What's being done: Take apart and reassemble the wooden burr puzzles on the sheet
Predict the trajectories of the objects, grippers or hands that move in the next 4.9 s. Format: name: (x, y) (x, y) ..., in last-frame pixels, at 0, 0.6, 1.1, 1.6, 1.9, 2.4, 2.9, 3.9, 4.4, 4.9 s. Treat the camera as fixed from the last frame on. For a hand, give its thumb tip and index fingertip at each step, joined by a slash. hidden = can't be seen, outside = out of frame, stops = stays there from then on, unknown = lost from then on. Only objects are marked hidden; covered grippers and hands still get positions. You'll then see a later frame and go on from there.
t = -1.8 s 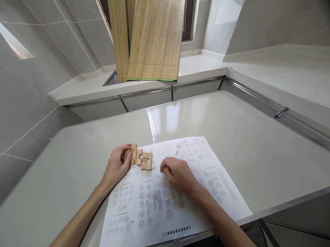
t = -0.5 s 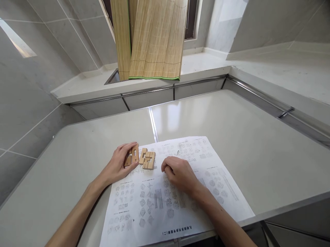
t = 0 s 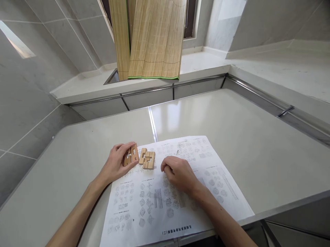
flat brown wooden piece with closed slot (marked 3): (135, 153) (134, 153) (134, 152) (134, 152) (134, 153) (134, 153) (134, 154) (142, 157) (143, 159) (156, 179)
flat brown notched wooden piece (marked 2): (129, 157) (128, 158) (128, 157) (128, 157) (128, 157) (128, 158) (128, 159) (136, 163) (135, 164) (150, 181)
flat brown notched wooden piece (marked 1): (125, 160) (124, 160) (124, 159) (124, 159) (124, 159) (125, 160) (125, 162) (135, 171) stops
left hand: (136, 161)/(136, 145) (137, 160)/(132, 143) (137, 159)/(131, 142) (137, 160)/(132, 145) (137, 160)/(133, 145) (137, 161)/(134, 145) (137, 161)/(137, 147) (146, 168)/(142, 147) (148, 169)/(140, 147) (162, 198)/(152, 164)
right hand: (169, 166)/(165, 173) (169, 166)/(165, 173) (169, 166)/(165, 173) (170, 166)/(165, 173) (169, 166)/(165, 173) (169, 166)/(165, 173) (170, 166)/(165, 173) (158, 168)/(158, 167) (159, 169)/(159, 168) (152, 183)/(150, 182)

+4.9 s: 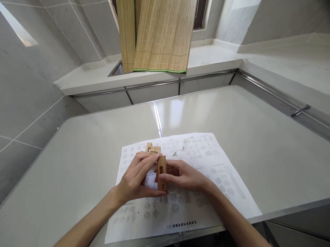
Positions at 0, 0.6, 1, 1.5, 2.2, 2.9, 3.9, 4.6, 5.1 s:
flat brown wooden piece with closed slot (marked 3): (162, 173) (163, 185) (164, 171) (169, 160) (174, 154) (170, 158) (176, 150) (171, 145) (171, 151)
flat brown notched wooden piece (marked 2): (157, 175) (153, 186) (154, 180) (159, 167) (163, 160) (160, 163) (164, 157) (164, 157) (160, 154)
left hand: (167, 192)/(160, 157) (169, 237)/(164, 182) (138, 154)/(142, 149) (144, 153)/(141, 158) (140, 154)/(141, 164) (157, 165)/(153, 173) (154, 160)/(148, 169) (153, 158)/(147, 169) (152, 156)/(146, 167)
right hand: (158, 177)/(156, 176) (160, 193)/(156, 199) (162, 170)/(155, 174) (167, 158)/(159, 162) (172, 151)/(164, 157) (167, 156)/(162, 162) (180, 141)/(165, 145) (177, 145)/(166, 138) (165, 162)/(165, 137)

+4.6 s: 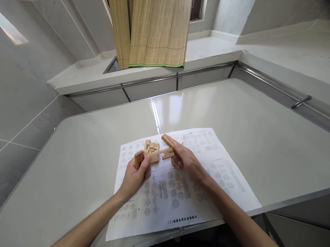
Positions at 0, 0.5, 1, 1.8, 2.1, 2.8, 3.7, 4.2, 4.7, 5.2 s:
flat brown wooden piece with closed slot (marked 3): (169, 142) (169, 148) (168, 147) (160, 152) (160, 152) (160, 153) (162, 156) (167, 176) (168, 175) (159, 159)
flat brown notched wooden piece (marked 2): (162, 154) (157, 151) (159, 153) (165, 153) (167, 154) (167, 151) (166, 151) (164, 168) (164, 172) (166, 155)
flat brown notched wooden piece (marked 1): (139, 160) (138, 159) (142, 162) (146, 162) (147, 162) (146, 162) (146, 163) (151, 170) (155, 164) (187, 145)
left hand: (150, 155)/(145, 166) (150, 153)/(145, 165) (153, 157)/(149, 166) (157, 159)/(153, 169) (157, 158)/(157, 168) (157, 158)/(154, 169) (157, 157)/(153, 170) (163, 168)/(164, 172) (166, 169)/(168, 171) (153, 156)/(151, 164)
right hand: (175, 142)/(163, 135) (163, 159)/(163, 134) (165, 160)/(163, 135) (164, 165)/(157, 142) (163, 164)/(156, 144) (162, 166)/(155, 145) (169, 153)/(166, 135) (157, 170)/(154, 166) (167, 154)/(166, 155) (190, 133)/(193, 147)

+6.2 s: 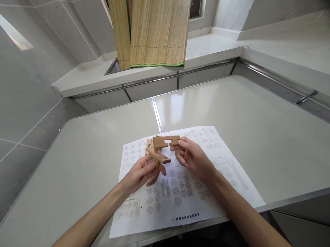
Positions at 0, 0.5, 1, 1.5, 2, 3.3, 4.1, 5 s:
flat brown wooden piece with closed slot (marked 3): (159, 156) (147, 148) (144, 150) (159, 161) (161, 166) (157, 170) (181, 130) (204, 130)
flat brown notched wooden piece (marked 2): (157, 152) (152, 142) (149, 142) (151, 151) (153, 157) (168, 178) (180, 129) (203, 129)
flat brown notched wooden piece (marked 1): (167, 141) (162, 149) (158, 151) (156, 161) (154, 169) (157, 183) (183, 132) (203, 132)
left hand: (156, 162)/(164, 162) (154, 159)/(159, 159) (153, 159)/(160, 165) (161, 168)/(170, 171) (165, 174)/(168, 184) (170, 185)/(179, 170) (174, 193)/(176, 194) (174, 192)/(176, 194)
right hand: (178, 139)/(177, 147) (175, 146)/(176, 150) (171, 148)/(172, 153) (164, 154)/(167, 158) (161, 158)/(163, 163) (166, 164)/(165, 170) (185, 135)/(180, 137) (199, 129)/(198, 134)

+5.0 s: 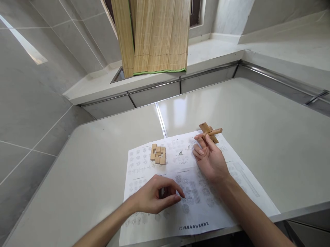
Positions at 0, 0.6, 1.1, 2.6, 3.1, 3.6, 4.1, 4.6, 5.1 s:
pale C-shaped wooden block: (153, 152) (153, 152) (153, 152) hidden hidden hidden (161, 163) (160, 160) (156, 160)
pale wooden block with narrow notch: (158, 155) (158, 155) (158, 155) hidden (159, 157) (163, 157) (167, 161) (159, 154) (159, 154)
pale notched wooden block: (163, 156) (163, 156) (163, 156) hidden (163, 156) (166, 158) (171, 162) (171, 161) (171, 157)
left hand: (181, 198)/(184, 200) (180, 197)/(183, 200) (162, 163)/(161, 152) unknown
right hand: (205, 132)/(203, 137) (187, 141)/(187, 148) (171, 157)/(173, 161) (174, 157)/(174, 161) (173, 157)/(174, 161) (173, 157)/(174, 161) (173, 161)/(171, 155) (172, 169)/(167, 151) (170, 167)/(170, 147)

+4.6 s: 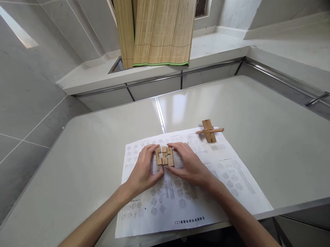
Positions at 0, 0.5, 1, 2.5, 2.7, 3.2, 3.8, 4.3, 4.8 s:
pale C-shaped wooden block: (158, 156) (154, 155) (155, 155) (163, 159) (163, 164) (163, 167) (166, 168) stops
pale notched wooden block: (171, 156) (170, 153) (170, 153) (166, 159) (167, 162) (167, 163) (161, 162) stops
left hand: (161, 166)/(162, 146) (158, 165)/(157, 146) (158, 163)/(156, 146) (165, 172)/(165, 153) (166, 174)/(167, 158) (169, 177)/(168, 161) (167, 174)/(164, 156) stops
right hand: (169, 165)/(165, 147) (168, 163)/(168, 143) (170, 162)/(169, 142) (163, 172)/(166, 148) (163, 173)/(166, 150) (162, 177)/(167, 159) (166, 162)/(166, 156) (166, 161)/(167, 157) (166, 160)/(168, 157)

